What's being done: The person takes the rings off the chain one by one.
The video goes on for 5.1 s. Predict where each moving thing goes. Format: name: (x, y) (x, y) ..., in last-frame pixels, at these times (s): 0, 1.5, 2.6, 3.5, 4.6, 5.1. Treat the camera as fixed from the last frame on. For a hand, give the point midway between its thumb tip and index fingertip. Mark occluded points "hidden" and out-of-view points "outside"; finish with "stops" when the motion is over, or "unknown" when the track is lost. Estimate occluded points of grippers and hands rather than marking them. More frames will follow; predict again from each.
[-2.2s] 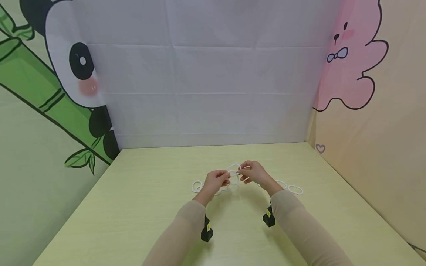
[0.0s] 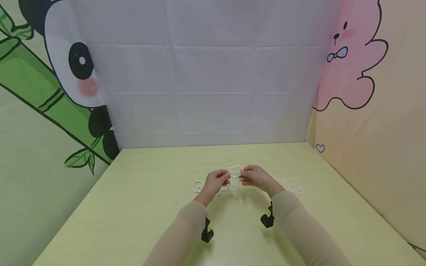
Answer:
white plastic ring: (236, 171) (252, 160) (272, 168) (279, 182) (278, 192) (276, 194)
right hand: (234, 173) (252, 161) (271, 169) (277, 181) (275, 191) (275, 194)

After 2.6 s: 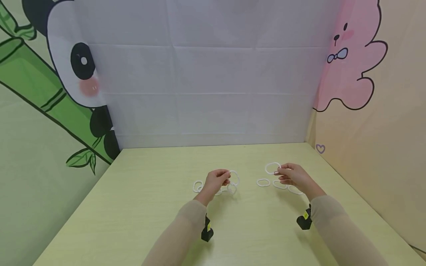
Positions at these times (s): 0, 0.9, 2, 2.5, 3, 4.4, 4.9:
white plastic ring: (273, 168) (279, 182) (279, 192) (276, 194) stops
right hand: (271, 169) (277, 181) (276, 191) (275, 194) (275, 194) (256, 164) (243, 165)

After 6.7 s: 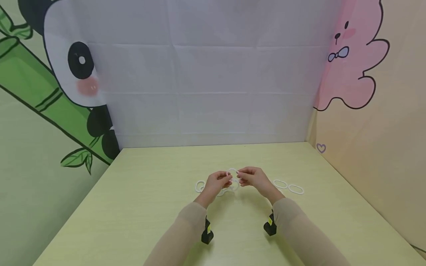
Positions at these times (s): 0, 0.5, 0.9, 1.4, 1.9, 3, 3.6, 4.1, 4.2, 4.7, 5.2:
white plastic ring: (232, 174) (230, 174) (229, 173) (232, 175) (232, 178) (235, 182) stops

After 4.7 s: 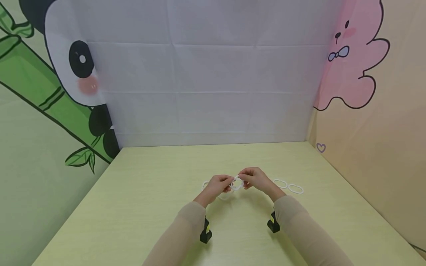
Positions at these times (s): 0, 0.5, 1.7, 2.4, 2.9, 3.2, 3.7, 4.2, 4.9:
white plastic ring: (237, 182) (236, 182) (235, 182) (237, 182) (238, 179) (239, 176) (243, 170) (249, 169) (256, 173)
right hand: (232, 177) (231, 177) (230, 177) (232, 176) (233, 174) (235, 171) (239, 165) (246, 164) (253, 169)

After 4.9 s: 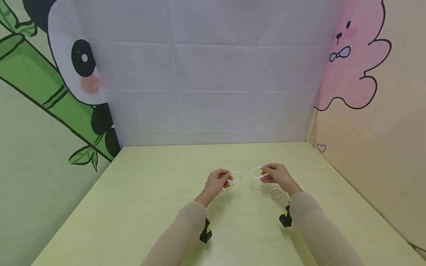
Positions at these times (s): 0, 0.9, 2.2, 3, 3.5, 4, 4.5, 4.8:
white plastic ring: (258, 172) (261, 180) (259, 189) stops
right hand: (255, 168) (258, 175) (256, 186) (257, 188) (257, 189) (260, 180) (257, 163) (251, 158)

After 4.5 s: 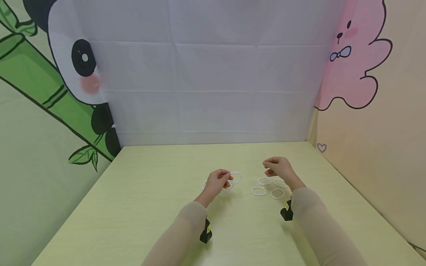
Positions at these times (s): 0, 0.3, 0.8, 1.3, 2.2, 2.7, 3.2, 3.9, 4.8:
right hand: (257, 163) (251, 158) (242, 160) (233, 166) (230, 173) (233, 172) (235, 171) (235, 173) (232, 179)

